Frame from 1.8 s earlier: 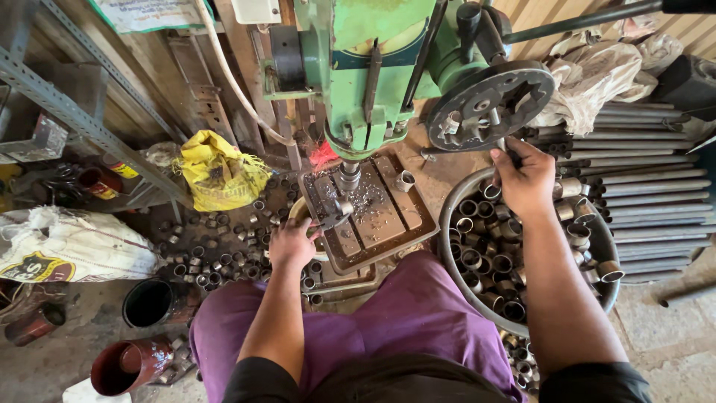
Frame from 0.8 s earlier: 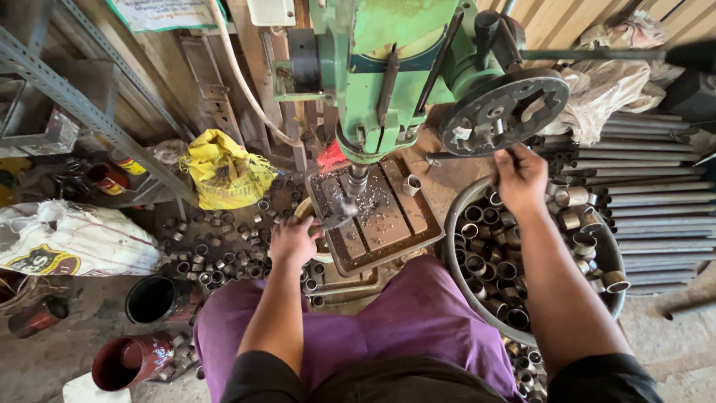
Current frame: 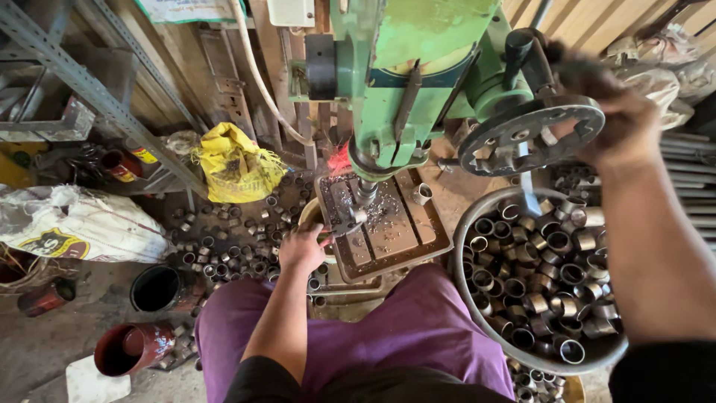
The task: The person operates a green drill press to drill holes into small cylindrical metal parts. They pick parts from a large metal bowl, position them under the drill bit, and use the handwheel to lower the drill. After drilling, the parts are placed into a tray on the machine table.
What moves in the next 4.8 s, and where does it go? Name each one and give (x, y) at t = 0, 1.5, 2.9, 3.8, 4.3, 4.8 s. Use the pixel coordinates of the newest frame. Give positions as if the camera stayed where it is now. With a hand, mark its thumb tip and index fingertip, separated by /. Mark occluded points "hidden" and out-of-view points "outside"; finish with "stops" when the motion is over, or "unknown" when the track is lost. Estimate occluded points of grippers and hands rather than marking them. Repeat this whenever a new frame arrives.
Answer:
red-handled pliers: (337, 233) (337, 233) (254, 259) (360, 259) (352, 255) (346, 251)
short metal sleeve: hidden hidden hidden (404, 245) (403, 245) (463, 243)
left hand: (331, 240)/(322, 234) (330, 241)/(321, 227) (278, 276)/(273, 257) (352, 270)/(347, 263) (340, 269)/(341, 262) (338, 263)/(338, 252)
right hand: (603, 99)/(572, 57) (590, 188)/(610, 167) (527, 216)/(538, 213) (414, 232)/(407, 231) (414, 237)/(408, 227) (456, 245)/(464, 236)

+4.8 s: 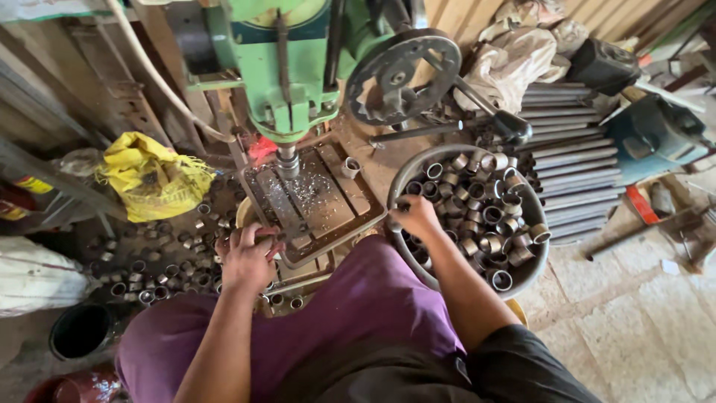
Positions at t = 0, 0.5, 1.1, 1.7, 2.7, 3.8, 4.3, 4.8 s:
black feed handwheel with lever handles: (403, 77) (403, 77) (403, 77) (403, 77) (403, 77) (403, 77) (418, 86) (421, 89)
red-handled pliers: (285, 236) (290, 237) (295, 240) (301, 241) (304, 240) (280, 230) (277, 222) (277, 219)
short metal sleeve: (399, 209) (372, 178) (365, 183) stops
short metal sleeve: hidden hidden hidden (423, 169) (338, 220) (300, 208) (296, 201) (297, 200)
left hand: (279, 249)/(277, 239) (280, 252)/(279, 246) (282, 253)/(284, 248) (295, 248)/(288, 247) (295, 258)/(298, 244) (275, 240)/(266, 228) (274, 229)/(266, 222) (272, 227)/(265, 219)
right hand: (391, 211)/(398, 202) (365, 178)/(372, 167) (420, 166)/(423, 165) (420, 161)/(425, 163) (342, 224)/(345, 214) (374, 199)/(373, 195) (473, 117)/(480, 92) (470, 129)/(463, 116)

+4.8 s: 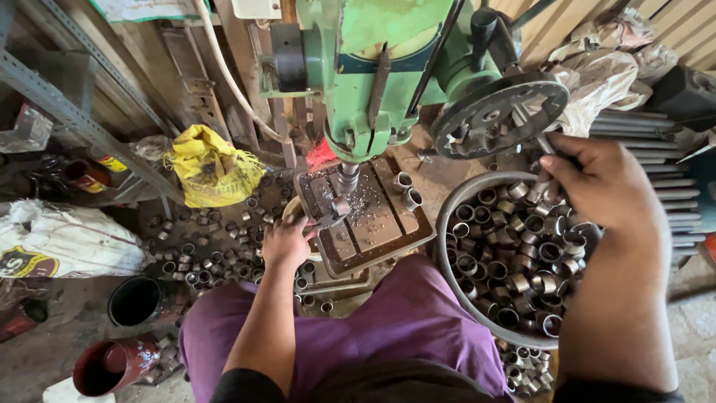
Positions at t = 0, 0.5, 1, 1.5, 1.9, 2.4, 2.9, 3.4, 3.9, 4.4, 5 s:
right hand: (547, 163)/(539, 147) (523, 167)/(516, 159) (504, 168)/(505, 165) (496, 164)/(499, 153) (492, 162)/(494, 152) (486, 158)/(485, 153) (477, 150)/(476, 157) (515, 3)/outside (515, 168)/(502, 147) (508, 151)/(515, 142) (550, 145)/(565, 143)

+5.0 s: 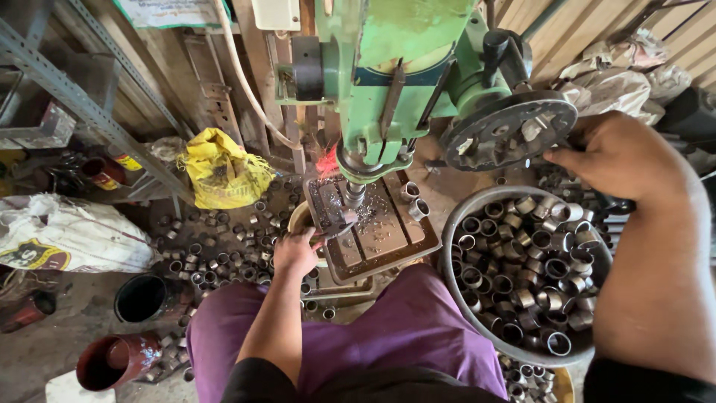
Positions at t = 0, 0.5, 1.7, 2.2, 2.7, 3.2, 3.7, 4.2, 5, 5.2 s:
red-handled pliers: (329, 233) (329, 236) (329, 237) (321, 239) (279, 249) (235, 260) (293, 246) (378, 261) (374, 266) (371, 265)
short metal sleeve: hidden hidden hidden hidden hidden hidden hidden (435, 246) (405, 249) (400, 248)
left hand: (322, 243)/(315, 233) (320, 245)/(315, 231) (320, 248)/(313, 238) (310, 255)/(306, 240) (251, 272)/(236, 270) (251, 261)/(236, 252) (288, 272)/(285, 258) (356, 285)/(372, 275) (354, 280)/(363, 272) (353, 278)/(359, 269)
right hand: (560, 164)/(575, 162) (518, 169)/(529, 170) (605, 162)/(700, 114) (605, 222)/(608, 215) (541, 244)/(545, 230) (547, 232)/(555, 220) (528, 244)/(543, 244) (448, 248)/(437, 230) (410, 252)/(407, 239) (409, 249)/(405, 235)

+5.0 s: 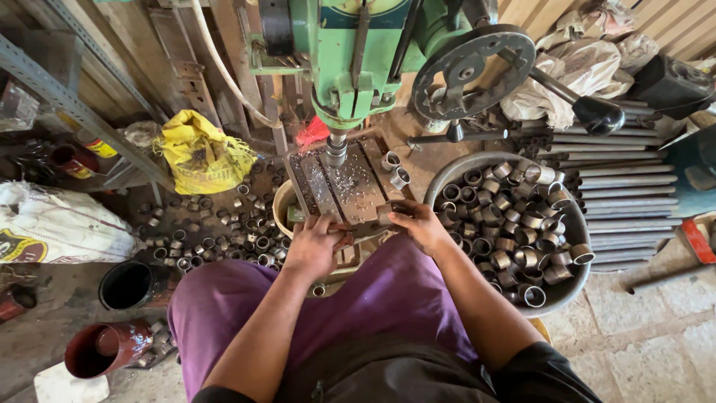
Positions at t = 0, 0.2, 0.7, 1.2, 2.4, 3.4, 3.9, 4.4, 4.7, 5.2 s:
black feed handwheel with lever handles: (473, 73) (473, 73) (473, 73) (486, 87) (476, 83) (476, 83) (481, 84) (484, 85) (489, 87) (494, 89)
red-handled pliers: (356, 229) (353, 229) (308, 208) (312, 205) stops
short metal sleeve: (386, 214) (381, 213) (327, 190) (331, 188) stops
left hand: (337, 244)/(345, 236) (336, 243)/(342, 234) (305, 213)/(294, 206) (306, 211)/(299, 202) (303, 216)/(300, 199) (305, 215)/(301, 199) stops
right hand: (390, 216)/(388, 205) (389, 212)/(386, 200) (507, 166)/(517, 155) (514, 136)/(519, 120) (489, 129)/(494, 109) (473, 127)/(482, 111) (474, 128)/(482, 117) (471, 128)/(477, 115) (471, 120)/(465, 126) outside

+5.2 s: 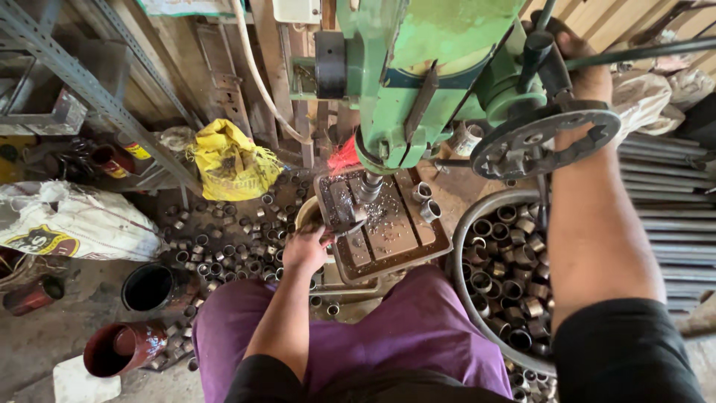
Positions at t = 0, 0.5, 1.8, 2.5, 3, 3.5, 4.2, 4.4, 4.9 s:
red-handled pliers: (338, 231) (337, 230) (338, 233) (306, 229) (256, 246) (320, 245) (383, 263) stops
short metal sleeve: (359, 213) (358, 212) (356, 214) (323, 207) hidden hidden hidden hidden hidden
short metal sleeve: hidden hidden hidden hidden hidden hidden (473, 259) (442, 259) (422, 259)
left hand: (331, 238)/(324, 226) (329, 239)/(323, 227) (332, 239)/(323, 229) (291, 255)/(293, 240) (263, 278)/(260, 265) (308, 264)/(310, 253) (355, 286)/(369, 273) (357, 285)/(375, 276) (374, 278)/(373, 273)
right hand: (566, 38)/(543, 21) (546, 151)/(551, 133) (653, 175)/outside (583, 242)/(589, 239) (555, 276)/(575, 267) (557, 274)/(569, 261) (486, 256)/(475, 253) (456, 256)/(447, 253) (435, 257)/(426, 250)

